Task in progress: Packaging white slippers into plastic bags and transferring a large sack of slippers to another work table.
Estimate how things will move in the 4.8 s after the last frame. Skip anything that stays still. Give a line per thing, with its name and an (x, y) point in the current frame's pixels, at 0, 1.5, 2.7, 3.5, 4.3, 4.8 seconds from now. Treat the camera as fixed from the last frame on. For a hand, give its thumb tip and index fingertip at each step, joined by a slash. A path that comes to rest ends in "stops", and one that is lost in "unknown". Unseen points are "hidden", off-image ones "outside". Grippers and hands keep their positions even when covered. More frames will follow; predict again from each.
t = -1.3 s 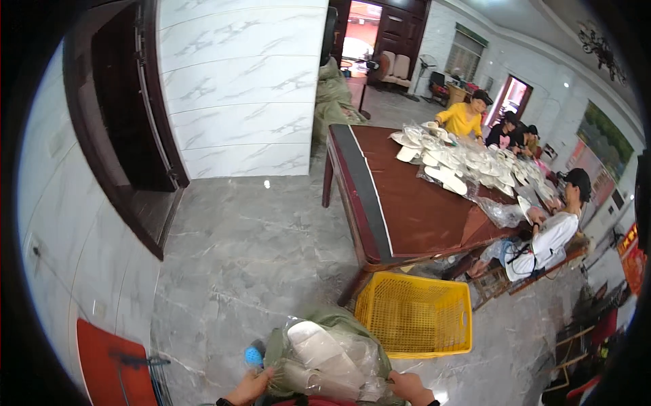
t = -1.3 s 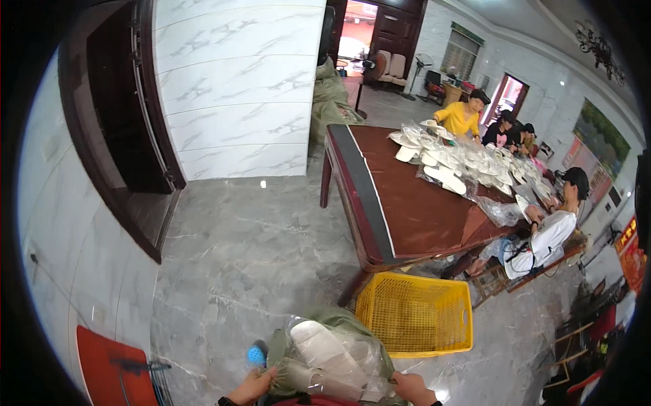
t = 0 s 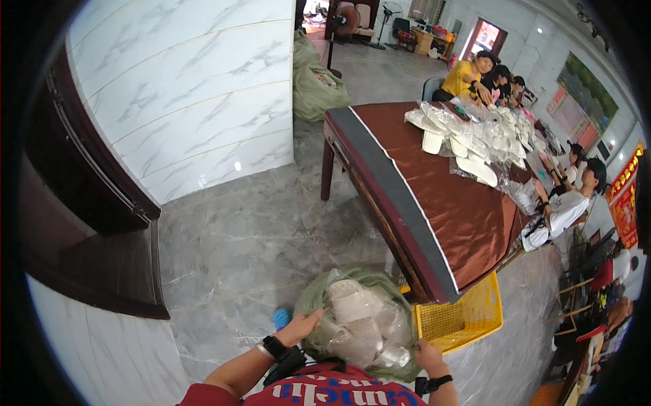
small green sack of slippers: (358, 323) (353, 316) (372, 296) (370, 299) (357, 177) (357, 177)
left hand: (321, 310)/(322, 324) (297, 306)/(296, 293) (326, 290)/(321, 285) (306, 124)/(305, 122) (314, 101)/(315, 104) (325, 91)/(325, 94)
right hand: (417, 350)/(418, 345) (394, 361)/(415, 357) (346, 340)/(366, 339) (346, 304)/(353, 304) (339, 63)/(346, 58) (330, 55)/(333, 52)

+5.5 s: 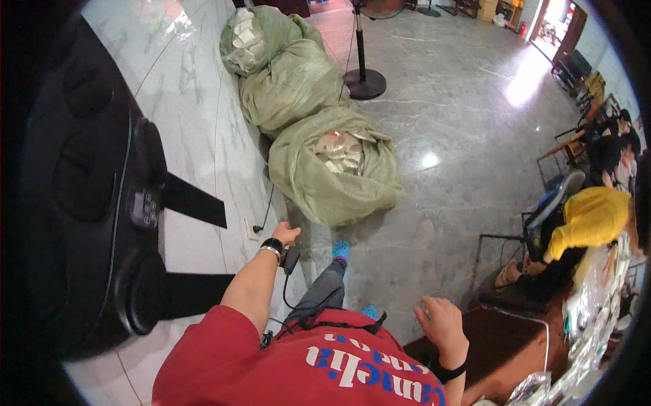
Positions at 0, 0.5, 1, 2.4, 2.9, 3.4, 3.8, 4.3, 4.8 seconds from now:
large green woven sack: (336, 166) (336, 166) (319, 162) (471, 203) outside hidden outside outside (497, 405)
left hand: (300, 230)/(285, 222) (301, 155)/(281, 150) (271, 156)/(265, 147) (417, 82)/(424, 52) unknown
right hand: (418, 311)/(425, 301) (383, 211)/(387, 202) (333, 196)/(333, 177) (520, 340)/(534, 337) unknown

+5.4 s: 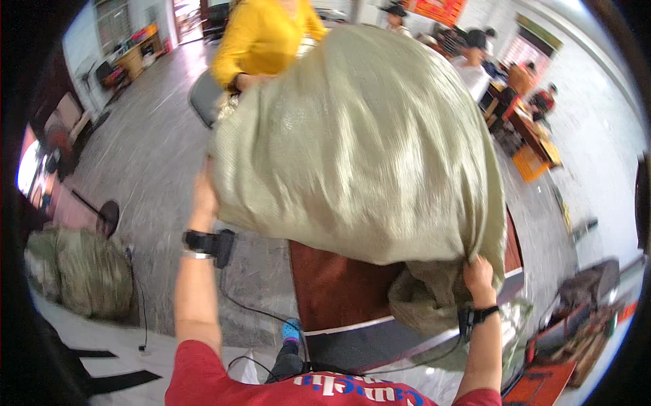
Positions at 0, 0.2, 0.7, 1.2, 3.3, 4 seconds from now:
large green woven sack: (361, 157) (387, 144) (439, 171) (431, 161) (489, 157) (457, 167)
left hand: (212, 158)/(227, 157) outside/(234, 16) (321, 74)/(290, 64) (347, 263)/(307, 237) (372, 135)/(377, 132) outside
right hand: (468, 266)/(472, 257) (473, 258)/(475, 253) (526, 217)/(527, 218) (519, 172)/(528, 144) (615, 193)/(615, 193) (478, 271)/(499, 250)

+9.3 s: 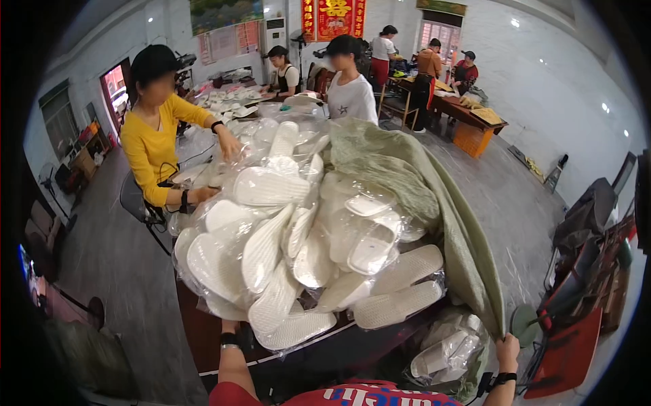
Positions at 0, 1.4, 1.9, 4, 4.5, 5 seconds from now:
large green woven sack: (432, 198) (440, 210) (457, 230) (499, 365) (490, 345) (478, 317)
heap of bagged white slippers: (300, 233) (306, 238) (295, 236) (309, 221) stops
left hand: (216, 297)/(217, 293) (434, 302)/(428, 281) (404, 244)/(391, 240) (467, 315)/(451, 314) (454, 323)/(437, 319) (439, 332)/(427, 332)
right hand: (502, 339)/(505, 341) (506, 331)/(508, 333) (550, 352)/(549, 354) outside (545, 394)/(547, 394) (550, 338)/(554, 336)

